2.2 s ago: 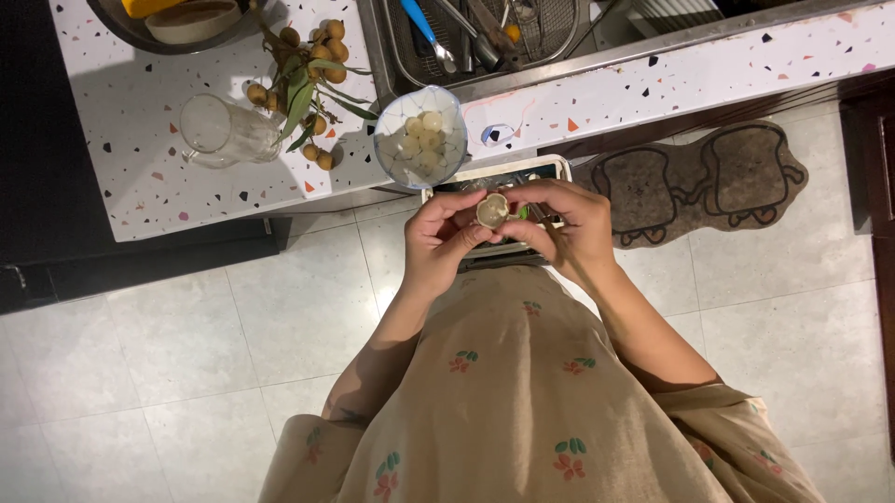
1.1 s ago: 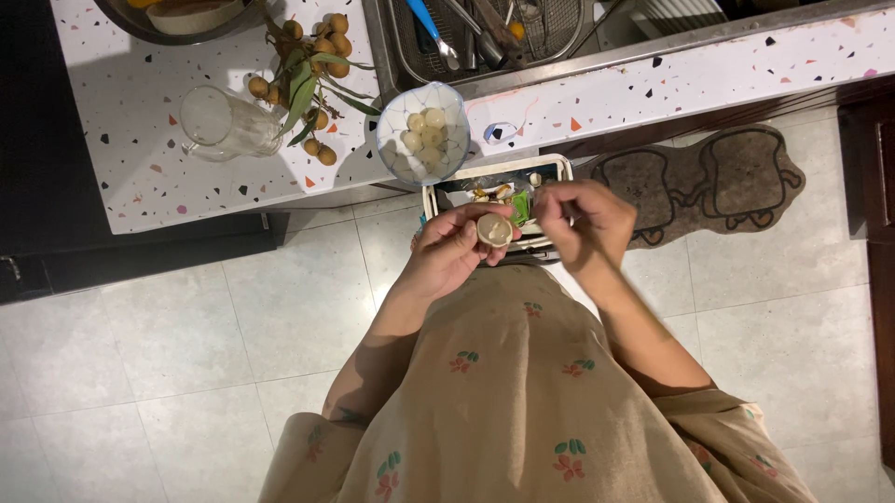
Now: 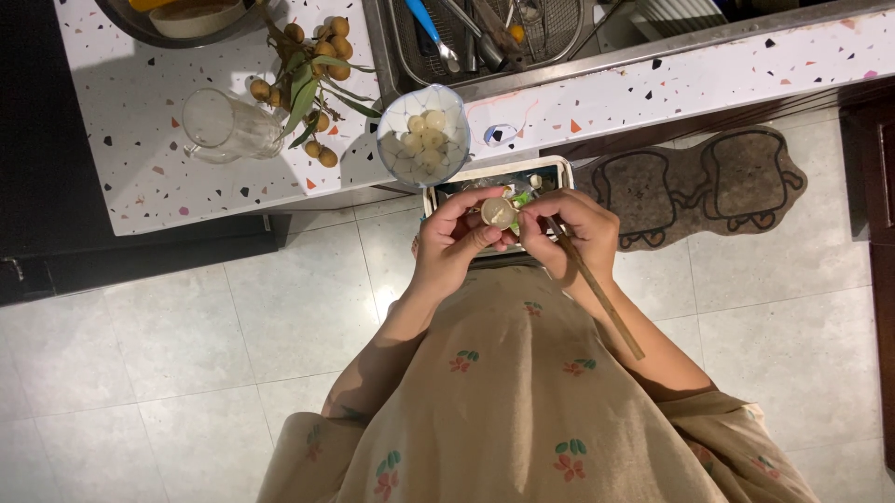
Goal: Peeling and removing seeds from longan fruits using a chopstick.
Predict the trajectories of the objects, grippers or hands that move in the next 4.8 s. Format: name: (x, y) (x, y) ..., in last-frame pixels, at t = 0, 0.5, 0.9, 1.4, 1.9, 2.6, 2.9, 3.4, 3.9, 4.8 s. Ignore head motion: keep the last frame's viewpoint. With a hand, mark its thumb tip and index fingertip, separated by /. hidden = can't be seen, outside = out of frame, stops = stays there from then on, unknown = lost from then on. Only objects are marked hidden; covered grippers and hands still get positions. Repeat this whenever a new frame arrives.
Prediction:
partly peeled longan fruit: (498, 212) (496, 216) (499, 229) (480, 215) (486, 214) (488, 223) (502, 236) (506, 236) (504, 233) (500, 212)
wooden chopstick with metal tip: (590, 281) (601, 276) (597, 274) (565, 247) (562, 248) (641, 282) (626, 302) (619, 305) (606, 300) (595, 291)
left hand: (497, 229)/(498, 193) (489, 231)/(501, 192) (482, 235)/(510, 206) (473, 231)/(479, 191) (480, 230)/(487, 188) (488, 243)/(485, 199) (502, 258)/(492, 216) (505, 258)/(499, 218) (500, 253)/(503, 209) (491, 226)/(496, 191)
right hand: (526, 217)/(528, 213) (524, 215)/(520, 213) (539, 199)/(539, 199) (528, 207)/(524, 191) (525, 215)/(534, 205) (569, 232)/(597, 237) (556, 237)/(580, 258) (548, 236)/(571, 267) (522, 251)/(555, 267) (526, 244)/(539, 245)

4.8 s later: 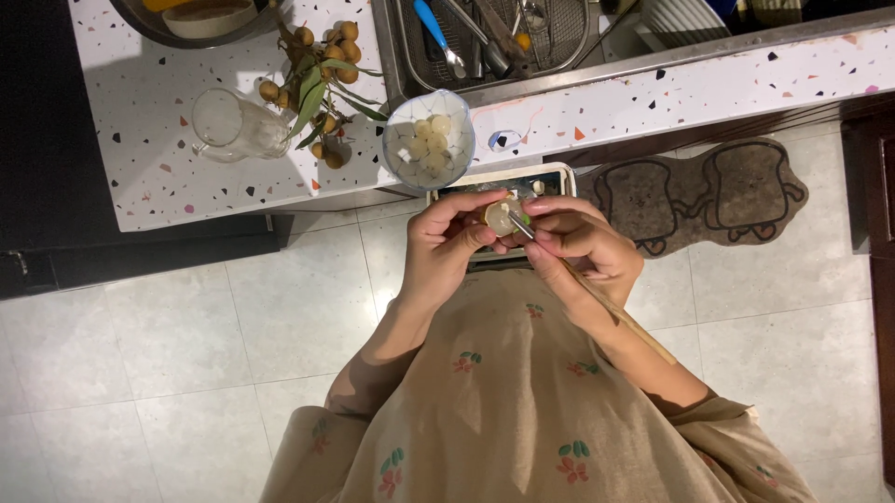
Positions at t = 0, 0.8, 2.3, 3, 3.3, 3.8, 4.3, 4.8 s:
partly peeled longan fruit: (503, 217) (498, 211) (497, 207) (505, 200) (496, 200) (496, 214) (494, 220) (490, 210)
wooden chopstick with metal tip: (597, 296) (598, 268) (586, 264) (600, 251) (587, 262) (596, 254) (606, 236) (597, 234)
left hand: (494, 230)/(499, 196) (474, 203)/(504, 191) (486, 209)/(498, 183) (510, 221)/(511, 171) (492, 211)/(506, 180) (490, 224)/(505, 193) (488, 226)/(506, 201) (484, 219)/(498, 193)
right hand: (529, 248)/(542, 250) (527, 234)/(539, 231) (512, 235)/(525, 230) (530, 216)/(541, 217) (521, 229)/(529, 225) (520, 232)/(527, 228) (530, 236)/(537, 231) (530, 218)/(541, 217)

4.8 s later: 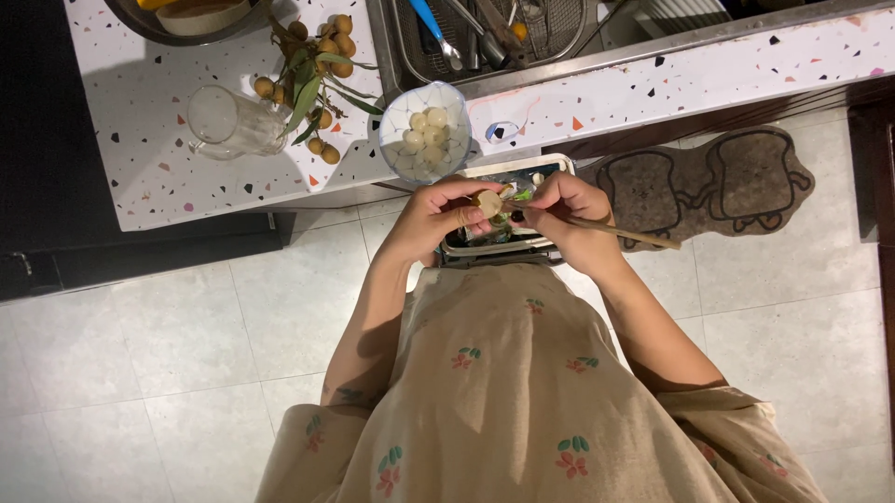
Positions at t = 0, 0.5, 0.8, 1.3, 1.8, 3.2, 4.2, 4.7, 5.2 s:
partly peeled longan fruit: (488, 204) (492, 212) (493, 221) (491, 230) (489, 218) (505, 221) (506, 215) (501, 206) (474, 180)
wooden chopstick with metal tip: (594, 226) (574, 218) (569, 220) (562, 233) (570, 203) (570, 227) (569, 236) (554, 231) (528, 178)
left hand: (482, 213)/(496, 187) (480, 223)/(487, 193) (483, 227)/(490, 206) (477, 232)/(488, 218) (475, 229)/(478, 210) (489, 225)/(496, 206) (492, 220)/(497, 202) (485, 215)/(494, 193) (463, 188)/(460, 171)
right hand: (528, 211)/(539, 210) (513, 200)/(506, 193) (507, 212)/(505, 207) (505, 227)/(499, 217) (510, 191)/(507, 189) (519, 204)/(516, 204) (519, 215)/(526, 205) (513, 195)/(519, 188) (484, 159)/(485, 157)

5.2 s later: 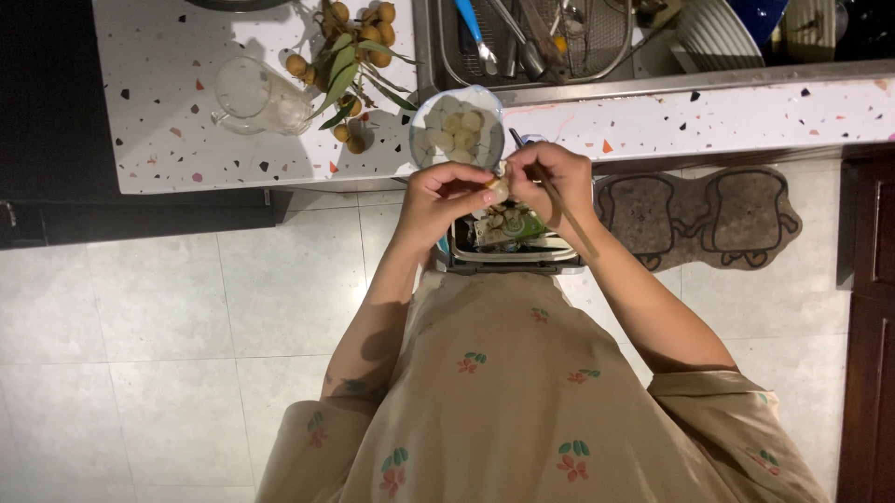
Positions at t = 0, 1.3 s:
wooden chopstick with metal tip: (554, 194) (485, 110)
left hand: (488, 195)/(487, 178) (450, 133)/(448, 129)
right hand: (512, 169)/(513, 167) (458, 107)/(460, 109)

